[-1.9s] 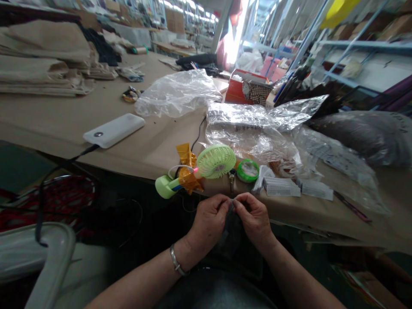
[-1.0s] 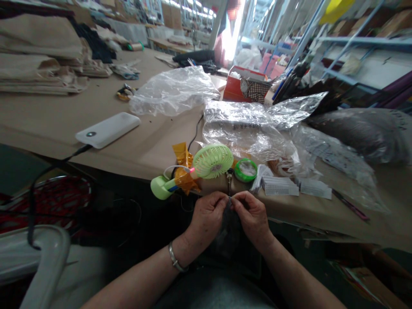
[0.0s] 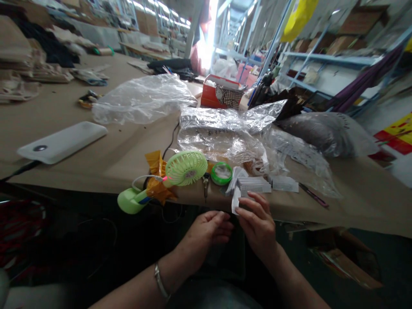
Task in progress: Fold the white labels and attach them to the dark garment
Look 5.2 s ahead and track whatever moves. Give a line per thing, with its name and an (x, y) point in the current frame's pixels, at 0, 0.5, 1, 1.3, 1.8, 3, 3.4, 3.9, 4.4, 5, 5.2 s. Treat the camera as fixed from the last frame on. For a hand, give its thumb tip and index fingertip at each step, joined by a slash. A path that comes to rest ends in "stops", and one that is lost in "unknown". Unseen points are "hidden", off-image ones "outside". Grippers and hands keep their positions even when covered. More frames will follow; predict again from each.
white label bundle: (236, 201) (226, 226) (230, 229) (231, 231) (226, 234) (219, 238) (219, 241) (220, 248) (218, 255) (219, 269) (216, 265)
left hand: (226, 213)/(231, 220) (234, 214)/(235, 215) (239, 216)/(243, 218) (242, 219)/(244, 221) (234, 221)/(235, 224) (228, 226)/(229, 228) (228, 225)/(232, 231) (231, 231)/(233, 239) (230, 233)/(232, 242) (235, 249)/(235, 259) (231, 244)/(230, 260)
right hand: (241, 214)/(235, 214) (248, 206)/(247, 192) (247, 225)/(241, 225) (236, 240)/(229, 243) (269, 201)/(279, 186) (226, 251)/(218, 252) (234, 242)/(228, 230) (228, 230)/(223, 218) (224, 226)/(226, 230) (231, 251)/(222, 247) (226, 249)/(217, 235)

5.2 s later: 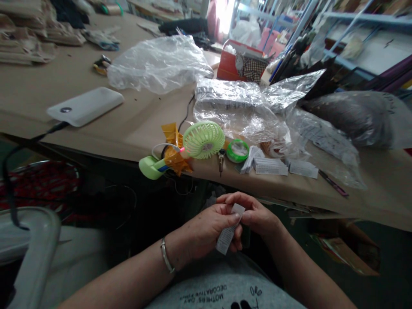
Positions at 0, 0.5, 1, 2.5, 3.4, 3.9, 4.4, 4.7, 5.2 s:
white label bundle: (229, 230) (219, 216) (217, 199) hidden hidden hidden hidden hidden hidden
white label bundle: hidden hidden hidden hidden (240, 197) (234, 208) (241, 207) (241, 210) (233, 211)
left hand: (245, 215)/(243, 228) (231, 200)/(232, 212) (219, 186)/(223, 189) (220, 193)/(223, 189) (249, 189)/(250, 191) (241, 195)/(244, 198) (249, 194)/(254, 198) (251, 199)/(252, 201) (244, 199)/(243, 204)
right hand: (239, 218)/(230, 206) (228, 195)/(229, 199) (224, 184)/(224, 188) (251, 183)/(248, 180) (252, 207)/(244, 202) (265, 181)/(261, 178) (247, 211)/(241, 214) (246, 218)/(242, 216) (287, 184)/(291, 172)

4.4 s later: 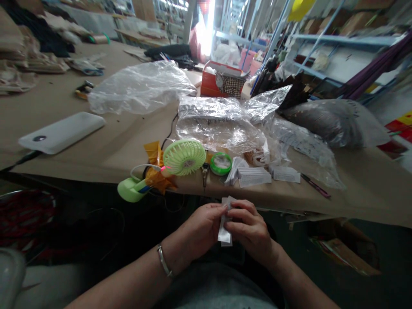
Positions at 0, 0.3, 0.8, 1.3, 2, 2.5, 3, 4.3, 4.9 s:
white label bundle: (225, 222) (226, 226) (220, 227) (219, 228) (221, 229) (213, 226) (211, 226) (214, 243) (211, 244)
left hand: (233, 208)/(238, 211) (235, 212)/(237, 215) (230, 212)/(230, 218) (228, 214)/(228, 219) (229, 216)/(232, 220) (220, 215)/(219, 216) (220, 212)/(222, 215) (227, 230)/(231, 235) (222, 227)/(226, 233)
right hand: (232, 226)/(227, 230) (232, 234)/(227, 232) (273, 191)/(276, 179) (281, 189)/(277, 184) (276, 206)/(270, 203) (220, 240)/(213, 241) (218, 241)/(210, 244) (219, 230)/(214, 211) (222, 219)/(218, 210)

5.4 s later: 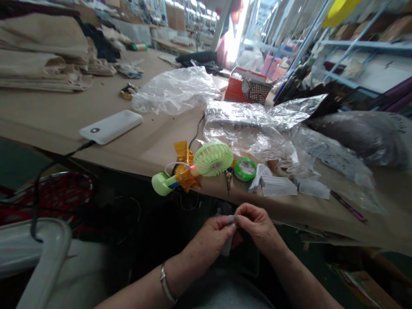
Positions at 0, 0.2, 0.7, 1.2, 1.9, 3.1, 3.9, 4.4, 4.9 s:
white label bundle: (229, 236) (227, 221) (225, 215) (224, 214) (224, 216) hidden hidden hidden hidden
white label bundle: hidden hidden hidden hidden hidden hidden (250, 213) (242, 225) (249, 227)
left hand: (242, 225)/(243, 236) (233, 215)/(236, 218) (227, 200)/(231, 205) (226, 198)/(230, 202) (226, 200)/(230, 206) (229, 230)/(234, 230) (256, 206)/(259, 210) (251, 214)/(253, 215) (260, 216)/(262, 218)
right hand: (235, 216)/(238, 222) (234, 209)/(236, 215) (232, 200)/(232, 204) (232, 197)/(232, 201) (232, 203)/(232, 203) (255, 200)/(256, 185) (254, 228)/(249, 229) (273, 200)/(269, 193) (256, 236)/(248, 238)

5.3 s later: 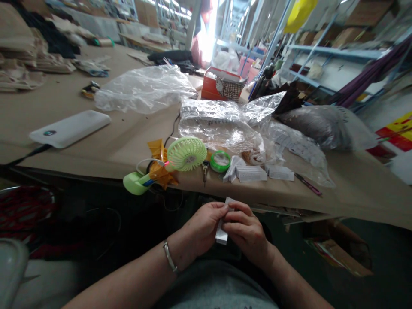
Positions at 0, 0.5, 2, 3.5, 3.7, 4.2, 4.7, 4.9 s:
white label bundle: (223, 221) (222, 223) (214, 227) (217, 241) (216, 236) (211, 235) (205, 227) (206, 210)
left hand: (237, 207)/(239, 210) (231, 208)/(231, 212) (224, 213)/(223, 216) (230, 225)/(230, 235) (227, 221)/(228, 229) (223, 219)/(224, 225) (215, 211)/(218, 220) (212, 207)/(214, 212)
right hand: (229, 227)/(223, 230) (268, 189)/(276, 174) (219, 240)/(212, 243) (227, 225)/(219, 213) (227, 220)/(222, 207) (221, 218)/(217, 204) (213, 206)/(217, 211) (211, 202)/(214, 206)

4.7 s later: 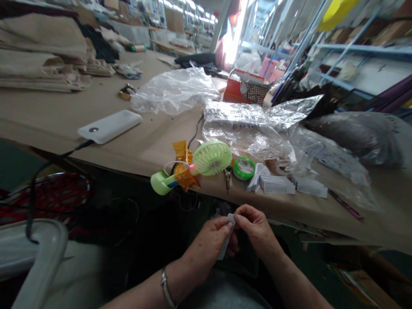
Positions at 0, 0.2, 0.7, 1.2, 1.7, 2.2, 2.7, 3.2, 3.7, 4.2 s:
white label bundle: (226, 237) (227, 219) (225, 212) (225, 210) (225, 210) hidden hidden hidden hidden hidden
white label strip: hidden hidden hidden hidden hidden hidden (264, 176) (259, 186) (246, 220) (241, 232)
left hand: (238, 222)/(240, 232) (233, 216)/(236, 222) (225, 199)/(229, 205) (225, 196)/(229, 202) (224, 194)/(229, 200) (221, 204)/(225, 204) (221, 215)/(224, 215) (233, 221)/(235, 224) (254, 210)/(255, 212) (248, 217)/(251, 218)
right hand: (235, 215)/(238, 222) (233, 210)/(235, 216) (231, 200)/(231, 203) (232, 197)/(231, 200) (232, 195)/(230, 198) (247, 192)/(242, 191) (264, 181)/(261, 180) (261, 195)/(256, 195) (260, 231)/(253, 222) (278, 201)/(272, 196)

